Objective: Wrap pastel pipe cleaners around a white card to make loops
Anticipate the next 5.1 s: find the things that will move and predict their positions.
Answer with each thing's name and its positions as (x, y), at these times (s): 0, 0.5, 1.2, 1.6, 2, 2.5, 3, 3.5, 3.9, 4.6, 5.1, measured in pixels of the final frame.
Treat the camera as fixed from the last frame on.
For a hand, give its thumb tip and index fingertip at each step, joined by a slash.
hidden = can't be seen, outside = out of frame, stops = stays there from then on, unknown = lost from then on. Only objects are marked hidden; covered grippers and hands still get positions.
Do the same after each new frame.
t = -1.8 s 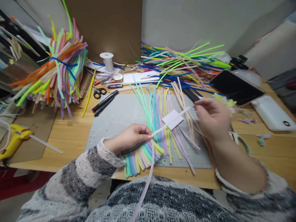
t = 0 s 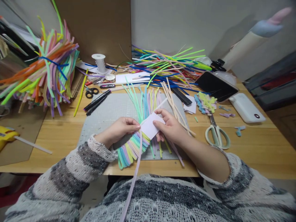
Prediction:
white folded card: (152, 126) (152, 126) (151, 124) (149, 120) (144, 110) (143, 110) (143, 109) (144, 109) (153, 133) (140, 132) hidden
pastel pipe cleaner loops on white stem: (132, 149) (132, 149) (131, 148) (130, 147) (133, 139) (133, 139) (133, 138) (133, 139) (128, 149) (120, 136) (116, 135)
lilac pipe cleaner: (135, 176) (135, 175) (133, 176) (155, 174) (209, 118) (197, 111) (178, 113) (175, 113) (144, 140) (145, 105) (141, 109)
left hand: (141, 128)/(138, 131) (141, 127)/(138, 130) (142, 128)/(139, 130) (140, 124)/(137, 126) (138, 119)/(138, 122) (137, 118)/(136, 121) (136, 118)/(136, 120) (136, 119)/(135, 120) (140, 134)/(138, 135) (126, 133)/(126, 136) (128, 131)/(127, 132)
right hand: (152, 121)/(154, 116) (153, 121)/(155, 116) (159, 126)/(157, 115) (142, 149)/(138, 147) (156, 124)/(151, 123) (156, 120)/(151, 122) (156, 118)/(151, 121) (156, 119)/(152, 122) (145, 137)/(148, 135) (129, 127)/(130, 129) (129, 124)/(129, 127)

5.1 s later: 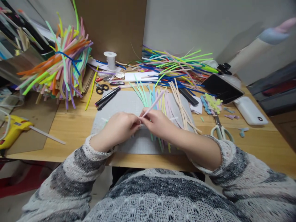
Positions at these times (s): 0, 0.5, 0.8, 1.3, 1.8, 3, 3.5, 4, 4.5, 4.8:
lilac pipe cleaner: (153, 105) (159, 114) (166, 131) (169, 132) (168, 136) (151, 151) (149, 153) (147, 153) (145, 145) (145, 145)
right hand: (141, 119)/(141, 122) (141, 122)/(139, 125) (143, 126)/(142, 127) (144, 126)/(142, 126) (145, 127)/(143, 128) (143, 132)/(142, 132) (143, 133)/(141, 133) (143, 132)/(139, 133) (152, 124)/(149, 123) (154, 121)/(153, 123)

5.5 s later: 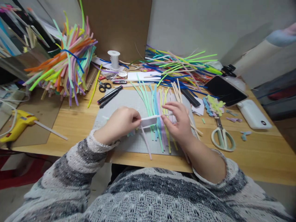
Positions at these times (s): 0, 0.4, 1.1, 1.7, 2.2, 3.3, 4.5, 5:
white folded card: (149, 121) (151, 112) (149, 115) (152, 133) hidden hidden (151, 105) (159, 111)
pastel pipe cleaner loops on white stem: (127, 129) (133, 127) (128, 128) (125, 125) (124, 124) (123, 124) (128, 122) (139, 123)
lilac pipe cleaner: (146, 141) (146, 123) (140, 125) (144, 128) (143, 126) (142, 126) (139, 119) (147, 122)
left hand: (139, 120)/(139, 123) (142, 114)/(140, 116) (137, 116)/(135, 118) (141, 130)/(140, 133) (141, 127)/(139, 127) (140, 129)/(139, 128) (139, 109)/(136, 109) (144, 114)/(142, 115)
right hand: (164, 115)/(162, 110) (147, 129)/(149, 135) (148, 133)/(146, 138) (145, 127)/(147, 132) (144, 123)/(144, 129) (143, 125)/(144, 129) (156, 125)/(149, 120) (150, 129)/(150, 124)

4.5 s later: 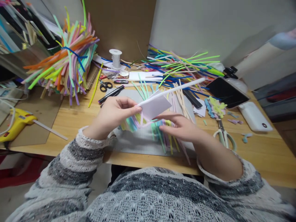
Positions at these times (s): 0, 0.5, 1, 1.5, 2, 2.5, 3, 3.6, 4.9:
white folded card: (155, 107) (163, 113) (162, 112) (161, 114) (160, 115) (158, 115) (159, 114) (157, 110) (159, 112)
pastel pipe cleaner loops on white stem: (131, 123) (142, 125) (141, 124) (137, 124) (137, 125) (135, 128) (135, 127) (140, 126) (140, 126)
lilac pipe cleaner: (143, 121) (150, 123) (151, 124) (151, 124) (150, 125) (150, 120) stops
left hand: (143, 110)/(139, 110) (148, 116)/(145, 116) (149, 120)/(148, 118) (148, 120)/(149, 121) (148, 121)/(147, 123) (149, 123)/(150, 126) (149, 121)/(148, 124) (145, 116)/(144, 117) (147, 116)/(145, 114)
right hand: (159, 127)/(152, 121) (153, 130)/(153, 125) (151, 130)/(150, 128) (152, 129)/(154, 132) (150, 128)/(152, 130) (150, 125)/(152, 126) (151, 125)/(153, 126) (151, 123)/(158, 126) (153, 123)/(153, 126)

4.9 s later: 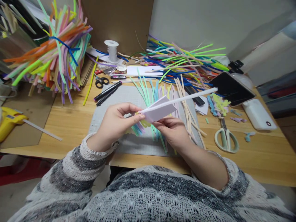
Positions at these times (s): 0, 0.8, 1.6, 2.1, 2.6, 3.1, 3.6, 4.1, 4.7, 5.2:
white folded card: (160, 111) (159, 113) (157, 113) (152, 107) (161, 134) (157, 131) hidden hidden hidden hidden
pastel pipe cleaner loops on white stem: (138, 127) (137, 127) (136, 127) (133, 125) (132, 138) (127, 123) (123, 122) stops
lilac pipe cleaner: (148, 120) (147, 120) (146, 121) (145, 118) (145, 135) (146, 126) (144, 123) (145, 126) (146, 125) (148, 131)
left hand: (146, 116)/(143, 113) (143, 113)/(143, 115) (142, 112)/(142, 116) (140, 108)/(137, 110) (145, 125)/(142, 128) (145, 127)/(142, 129) (143, 125)/(138, 127) stops

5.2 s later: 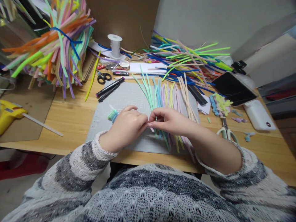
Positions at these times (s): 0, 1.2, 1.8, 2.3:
pastel pipe cleaner loops on white stem: (126, 120) (126, 120) (127, 121) (141, 122)
lilac pipe cleaner: (151, 128) (148, 123) (150, 122) (151, 117)
left hand: (148, 123)/(143, 125) (147, 125)/(145, 125) (148, 123)/(143, 126) (151, 109)/(148, 113)
right hand: (148, 125)/(152, 125) (148, 126)/(150, 123) (148, 125)/(151, 124) (185, 121)/(181, 115)

